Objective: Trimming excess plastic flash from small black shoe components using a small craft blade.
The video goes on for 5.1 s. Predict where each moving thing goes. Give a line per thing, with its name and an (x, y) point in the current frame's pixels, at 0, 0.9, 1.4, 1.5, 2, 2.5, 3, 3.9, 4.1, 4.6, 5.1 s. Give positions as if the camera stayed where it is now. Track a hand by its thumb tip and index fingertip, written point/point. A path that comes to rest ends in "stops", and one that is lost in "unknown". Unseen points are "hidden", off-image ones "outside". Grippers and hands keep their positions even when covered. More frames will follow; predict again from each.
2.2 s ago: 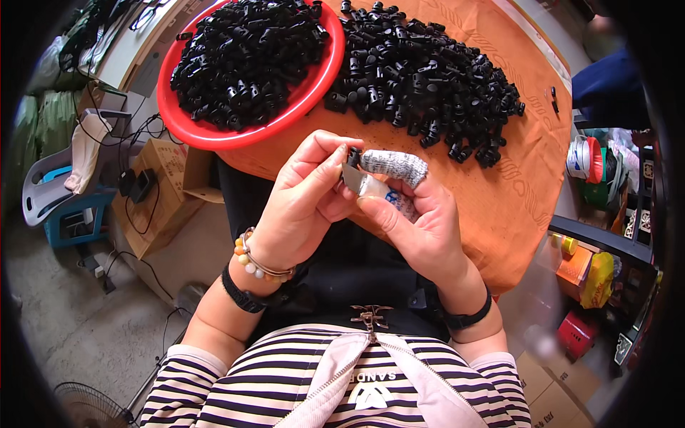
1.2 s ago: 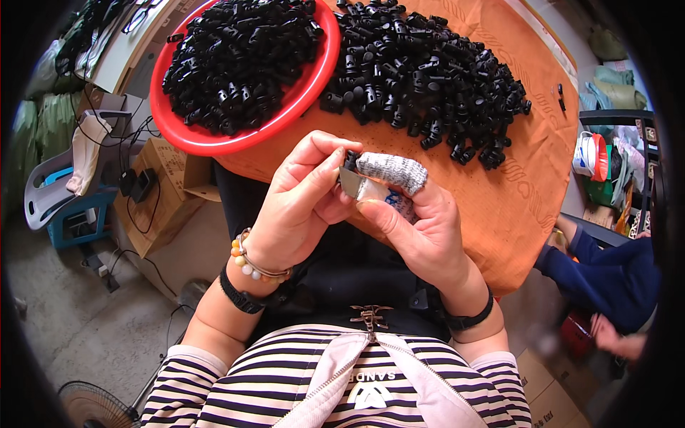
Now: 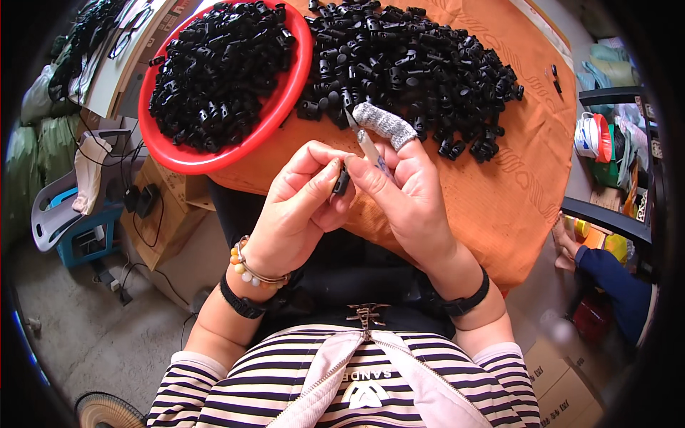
craft blade with white taped handle: (367, 144) (351, 198) (351, 199) (351, 198) (376, 163) (386, 157) (431, 119) (402, 167) (392, 180) (401, 170) (378, 189)
small black plastic component: (341, 180) (333, 169) (332, 171) (331, 171) (330, 181) (309, 174) hidden hidden hidden hidden hidden
small black plastic component: hidden hidden hidden hidden hidden hidden hidden (380, 171) (373, 187) (368, 197) (347, 173)
left hand: (326, 169)/(346, 160) (317, 166)/(333, 156) (315, 168)/(331, 158) (316, 166)/(332, 156) (314, 173)/(337, 163) (296, 169)/(318, 150) (182, 117)/(194, 80) (362, 184)/(370, 166) (358, 186)/(371, 175) (353, 194)/(363, 184) (323, 171)/(347, 156)
right hand: (355, 166)/(360, 115) (349, 216)/(351, 173) (354, 216)/(348, 178) (354, 215)/(348, 177) (375, 182)/(376, 135) (366, 171)/(378, 124) (414, 128)/(447, 91) (392, 179)/(411, 114) (382, 196)/(394, 135) (379, 187)/(390, 132) (378, 208)/(381, 159)

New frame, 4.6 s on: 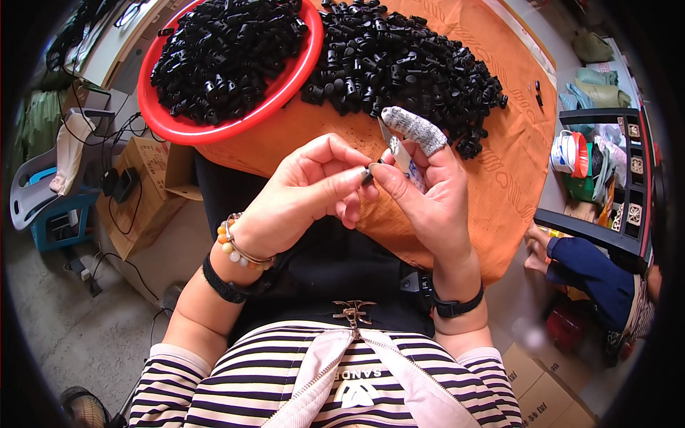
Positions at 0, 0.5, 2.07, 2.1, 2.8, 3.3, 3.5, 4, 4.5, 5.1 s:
craft blade with white taped handle: (400, 153) (378, 169) (364, 177) (365, 177) (387, 139) (376, 146) (365, 172) (363, 177) (362, 181) (384, 168)
small black plastic component: (368, 175) (350, 151) (348, 147) (348, 147) (347, 153) (336, 145) (338, 145) (345, 147) (344, 152) (340, 163)
left hand: (356, 170)/(364, 163) (329, 146)/(350, 137) (325, 154)/(342, 136) (325, 154)/(342, 136) (322, 149)/(344, 138) (317, 143)/(337, 125) (317, 146)/(336, 131) (323, 149)/(342, 131) (318, 158)/(338, 142) (319, 163)/(338, 142)
right hand: (379, 167)/(392, 119) (378, 186)/(382, 142) (362, 193)/(365, 154) (361, 193)/(365, 154) (387, 150)/(384, 118) (379, 162)/(375, 126) (363, 186)/(363, 147) (363, 192)/(363, 152) (364, 195)/(358, 161) (390, 184)/(372, 154)

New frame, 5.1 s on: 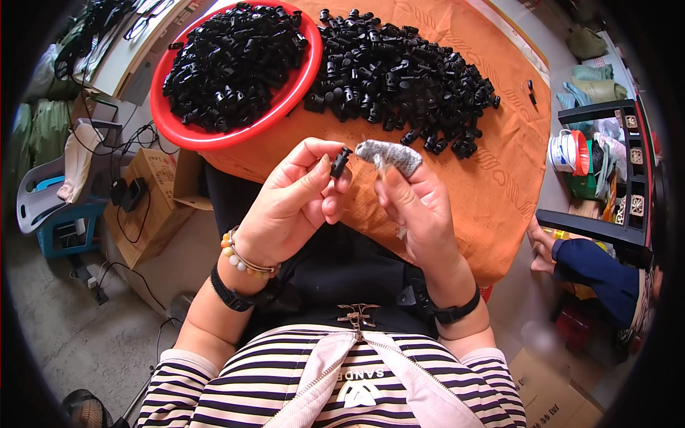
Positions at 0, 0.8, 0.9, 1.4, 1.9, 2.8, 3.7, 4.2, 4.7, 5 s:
craft blade with white taped handle: (381, 166) (400, 164) (407, 166) (427, 173) (437, 167) (445, 140) (487, 140) (481, 114) (475, 92) (424, 125)
small black plastic component: hidden hidden hidden hidden hidden hidden (453, 130) (435, 106) (411, 92) (394, 88)
left hand: (322, 163)/(338, 144) (329, 170)/(327, 145) (335, 172)/(328, 148) (248, 90)/(250, 69) (299, 139)/(303, 118) (332, 181)/(327, 146) (422, 133)/(430, 143) (416, 93)/(428, 108) (402, 78)/(421, 91) (377, 69)/(399, 78)
right hand: (387, 180)/(370, 154) (388, 175)/(390, 146) (393, 176)/(396, 148) (413, 181)/(420, 153) (427, 176)/(432, 153) (431, 153)/(455, 116) (448, 151)/(494, 88) (433, 129)/(486, 56) (459, 114)/(470, 58) (422, 139)/(419, 103)

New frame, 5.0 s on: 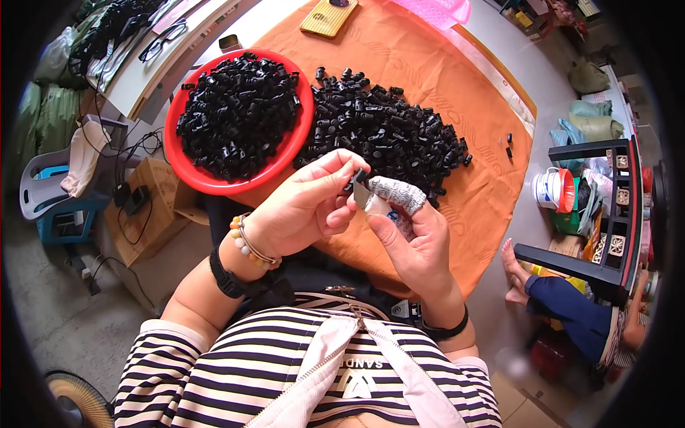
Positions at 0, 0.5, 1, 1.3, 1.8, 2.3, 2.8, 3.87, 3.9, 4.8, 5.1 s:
craft blade with white taped handle: (378, 207) (368, 205) (367, 210) (367, 211) (390, 184) (387, 169) (365, 206) (366, 171) (362, 168) (378, 196) (399, 198)
small black plastic component: (358, 179) (354, 180) (355, 183) (355, 185) (352, 190) (353, 193) (352, 183) (342, 196) (340, 199) hidden hidden
left hand: (346, 163)/(364, 168) (340, 169)/(351, 173) (343, 168)/(352, 174) (343, 172)/(352, 178) (347, 173)/(355, 174) (348, 177)/(359, 178) (342, 167)/(349, 174) (337, 174)/(348, 178) (338, 175)/(349, 178) (307, 166)/(319, 158) (349, 189)/(359, 189)
right hand: (373, 219)/(378, 188) (364, 219)/(373, 179) (365, 223)/(375, 180) (365, 225)/(372, 185) (397, 193)/(401, 155) (389, 181)/(394, 145) (361, 215)/(368, 179) (357, 184)/(363, 152) (349, 183)/(357, 151) (374, 208)/(390, 175) (366, 214)/(402, 164)

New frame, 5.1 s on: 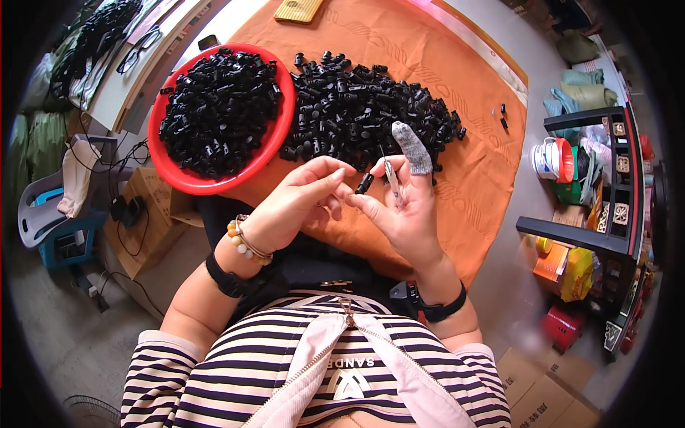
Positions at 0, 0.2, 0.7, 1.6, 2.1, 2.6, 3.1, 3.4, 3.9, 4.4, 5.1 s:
craft blade with white taped handle: (392, 178) (384, 177) (378, 173) (353, 193) (352, 195) (374, 167) (359, 159) (350, 189) (349, 190) (358, 159) (444, 165)
small black plastic component: (364, 184) (355, 178) (331, 167) (334, 169) (332, 171) (334, 174) (332, 173) (334, 166) (332, 168) (334, 181) hidden
left hand: (339, 173)/(349, 173) (348, 172)/(359, 172) (322, 154)/(330, 153) (321, 161)/(330, 159) (319, 164)/(328, 162) (324, 161)/(337, 163) (325, 160)/(332, 161) (321, 157)/(330, 157) (318, 157)/(326, 161) (325, 164)/(330, 168) (227, 130)/(232, 110)
right hand: (359, 198)/(391, 141) (352, 195)/(393, 128) (367, 195)/(391, 133) (345, 206)/(353, 165) (347, 207)/(352, 168) (373, 182)/(380, 135) (361, 167)/(365, 131) (348, 199)/(349, 157) (349, 200)/(349, 167) (350, 173)/(357, 135) (423, 168)/(441, 144)

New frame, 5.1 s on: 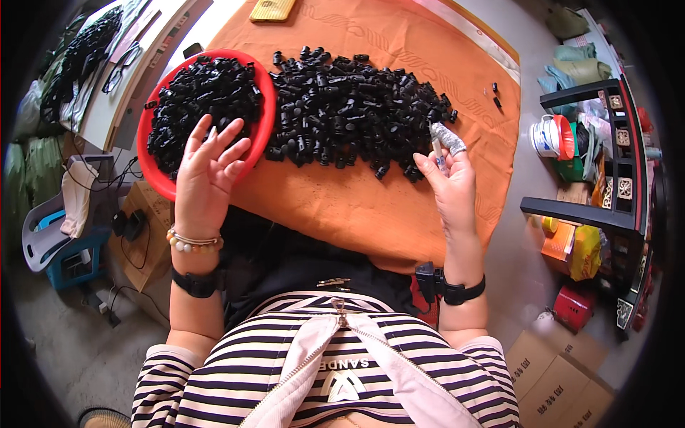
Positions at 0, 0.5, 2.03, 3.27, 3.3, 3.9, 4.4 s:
craft blade with white taped handle: (438, 152) (390, 170) (351, 191) (364, 164) (364, 162) (347, 184) (343, 191)
left hand: (212, 137)/(216, 116) (294, 161)/(304, 150) (317, 168)/(331, 156) (319, 172)/(335, 163) (320, 173)/(336, 163) (309, 165)/(325, 156) (311, 166)/(323, 155)
right hand: (416, 157)/(433, 130) (387, 178)/(402, 141) (347, 206)/(351, 159) (361, 181)/(367, 141) (361, 178)/(369, 138) (347, 196)/(348, 153) (343, 199)/(343, 161)

